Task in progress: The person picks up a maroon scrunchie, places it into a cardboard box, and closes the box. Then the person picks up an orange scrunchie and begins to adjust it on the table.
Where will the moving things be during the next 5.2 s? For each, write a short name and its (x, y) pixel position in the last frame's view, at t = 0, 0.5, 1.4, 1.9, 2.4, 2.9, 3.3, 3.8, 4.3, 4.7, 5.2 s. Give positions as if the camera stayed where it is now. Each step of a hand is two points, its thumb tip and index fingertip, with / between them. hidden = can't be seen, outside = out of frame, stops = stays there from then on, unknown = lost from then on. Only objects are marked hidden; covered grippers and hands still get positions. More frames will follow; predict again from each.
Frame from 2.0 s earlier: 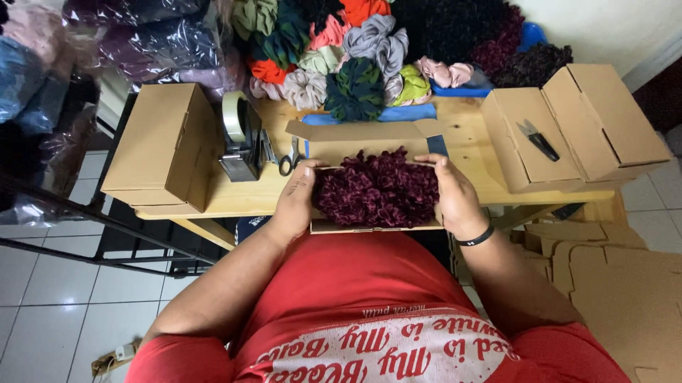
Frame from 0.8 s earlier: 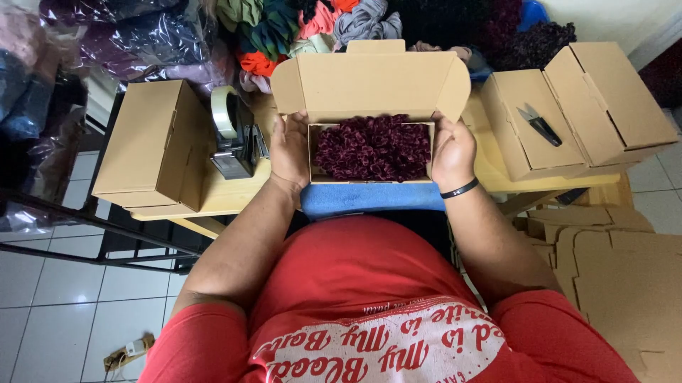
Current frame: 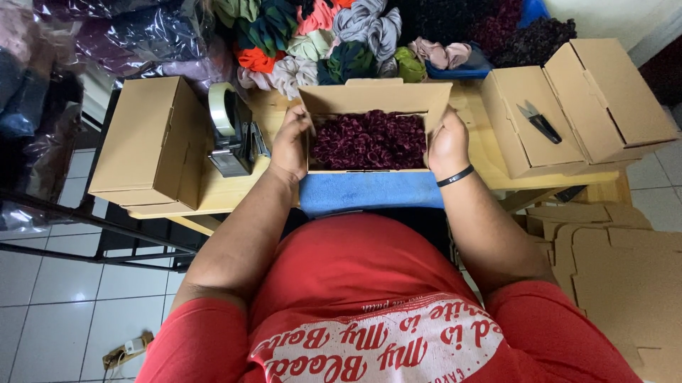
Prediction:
left hand: (307, 122)/(310, 110) (298, 103)/(310, 107) (306, 108)/(313, 104) (295, 92)/(318, 97) (314, 145)/(314, 118) (350, 169)/(353, 153) (352, 165)/(353, 152) (354, 163)/(355, 148) (353, 159)/(354, 151) (355, 166)/(356, 153) (355, 163)/(353, 158)
right hand: (435, 106)/(426, 91) (440, 88)/(418, 87) (421, 102)/(410, 84) (433, 97)/(420, 88) (420, 133)/(418, 110) (392, 159)/(396, 144) (391, 159)/(395, 142) (389, 154)/(396, 140) (388, 153)/(393, 143) (385, 167)/(384, 149) (383, 164)/(385, 153)

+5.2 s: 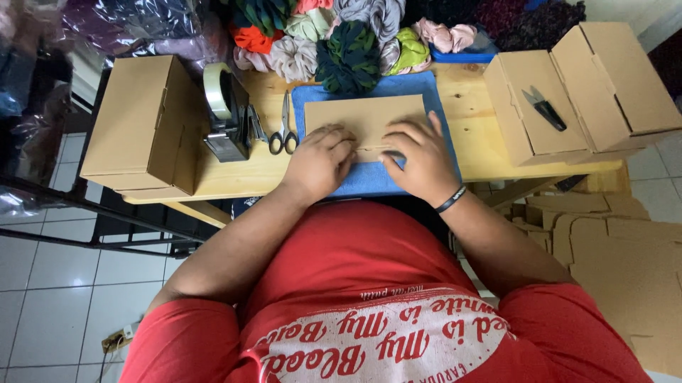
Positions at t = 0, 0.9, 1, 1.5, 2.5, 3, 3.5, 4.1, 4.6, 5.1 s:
brown cardboard mailer box: (365, 127) (369, 130) (369, 130) (369, 130) (366, 131) (368, 127) (400, 114) (580, 88) stops
black thread snips: (546, 111) (546, 111) (548, 103) (482, 124) hidden hidden hidden (458, 145) (458, 145) (447, 138)
left hand: (356, 151)/(354, 146) (321, 158)/(315, 129) (323, 156)/(318, 130) (318, 153)/(314, 132) (355, 168)/(347, 117) (330, 144)/(306, 108) (298, 145)/(294, 118) (304, 152)/(306, 136) (308, 155)/(311, 140) (309, 155)/(311, 144)
right hand: (385, 152)/(387, 141) (518, 116)/(529, 93) (534, 118)/(546, 102) (477, 136)/(485, 127) (398, 164)/(395, 112) (405, 157)/(418, 103) (441, 160)/(466, 110) (549, 148)/(597, 125) (557, 137)/(595, 112) (445, 145)/(452, 133)

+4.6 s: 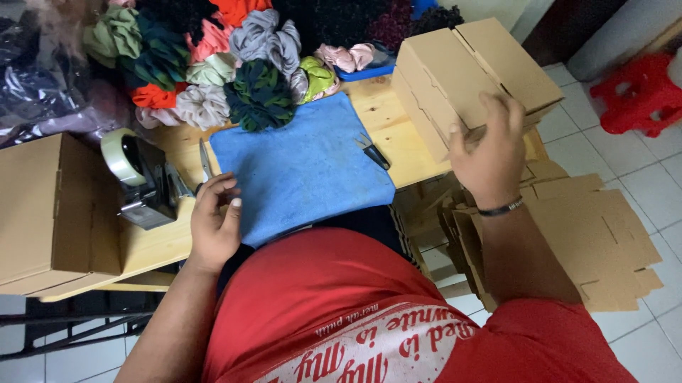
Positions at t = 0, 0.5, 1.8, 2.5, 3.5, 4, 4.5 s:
black thread snips: (374, 154) (368, 146) (360, 190) (558, 193) hidden hidden hidden
left hand: (234, 196)/(233, 182) (235, 197)/(234, 185) (252, 209)/(254, 195) (241, 198)/(243, 188) (242, 200)/(246, 190) (233, 195)/(235, 185) (282, 240)/(252, 191)
right hand: (454, 128)/(477, 100) (371, 152)/(374, 139) (364, 211)/(361, 195) (550, 171)/(537, 170) (530, 235)/(532, 235) unknown

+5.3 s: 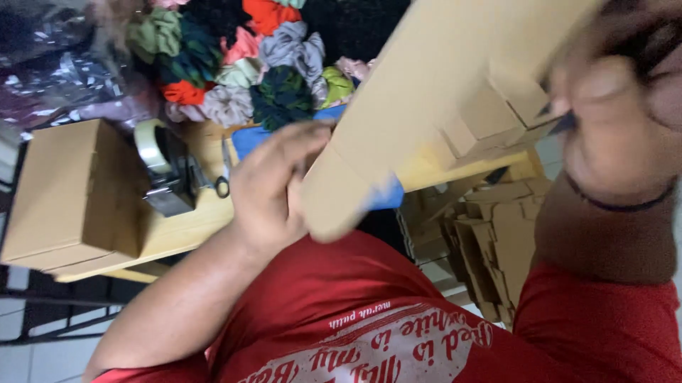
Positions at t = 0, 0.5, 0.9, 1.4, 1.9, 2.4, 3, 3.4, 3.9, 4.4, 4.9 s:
black thread snips: hidden hidden hidden hidden hidden hidden (377, 164) (340, 144) (299, 116) (287, 130) (289, 133)
flat cardboard box blank: (448, 80) (422, 158) (496, 236) (531, 272) (535, 281) (533, 282) (535, 247) stops
left hand: (301, 176)/(328, 144) (346, 188)/(357, 147) (210, 190)/(216, 155) (245, 199)/(246, 186) (247, 205)/(251, 193) (248, 207)/(249, 196) (246, 208)/(247, 198) (254, 200)/(258, 186) (275, 188)/(279, 173) (273, 155)/(276, 138) (241, 9)/outside
right hand: (584, 63)/(609, 39) (477, 124)/(476, 123) unknown

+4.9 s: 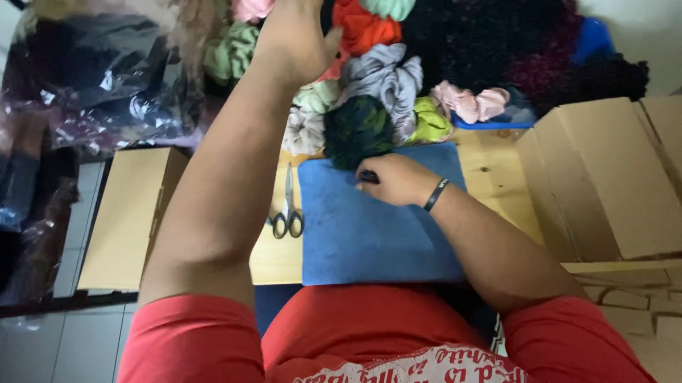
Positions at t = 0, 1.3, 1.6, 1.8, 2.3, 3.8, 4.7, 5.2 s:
black thread snips: (368, 177) (372, 172) (376, 169) (375, 171) (397, 194) (433, 209) (364, 270) (381, 269)
orange scrunchie: (365, 28) (365, 28) (344, 58) (324, 87) (339, 235) (358, 221) (360, 235) (358, 236)
left hand: (339, 29)/outside (355, 32)/(357, 30) unknown
right hand: (358, 187)/(359, 180) (362, 181)/(361, 172) (363, 178)/(362, 168) (361, 180)/(359, 170) (392, 199)/(395, 193) (432, 212)/(436, 201) (369, 267)/(352, 270) (367, 265)/(358, 257)

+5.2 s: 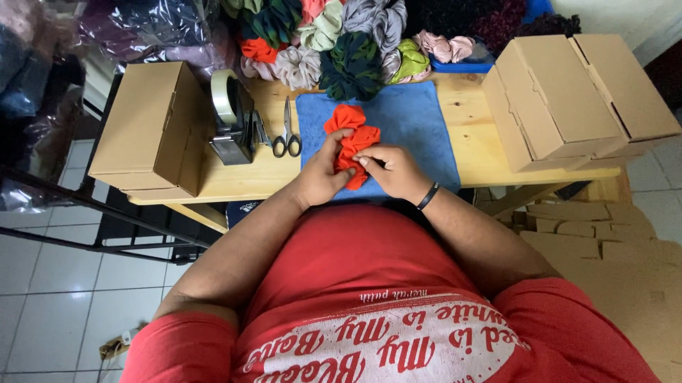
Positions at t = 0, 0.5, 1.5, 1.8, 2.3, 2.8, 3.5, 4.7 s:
left hand: (353, 171)/(353, 134) (348, 157)/(352, 128) (349, 150)/(354, 153) (346, 159)/(347, 140) (350, 161)/(348, 133) (355, 164)/(356, 151) (356, 159)/(358, 154) (355, 164)/(349, 128)
right hand: (361, 158)/(354, 152) (367, 162)/(359, 152) (371, 158)/(362, 150) (370, 159)/(362, 154) (369, 158)/(360, 150) (377, 154)/(366, 136) (375, 156)/(364, 159) (375, 158)/(367, 152)

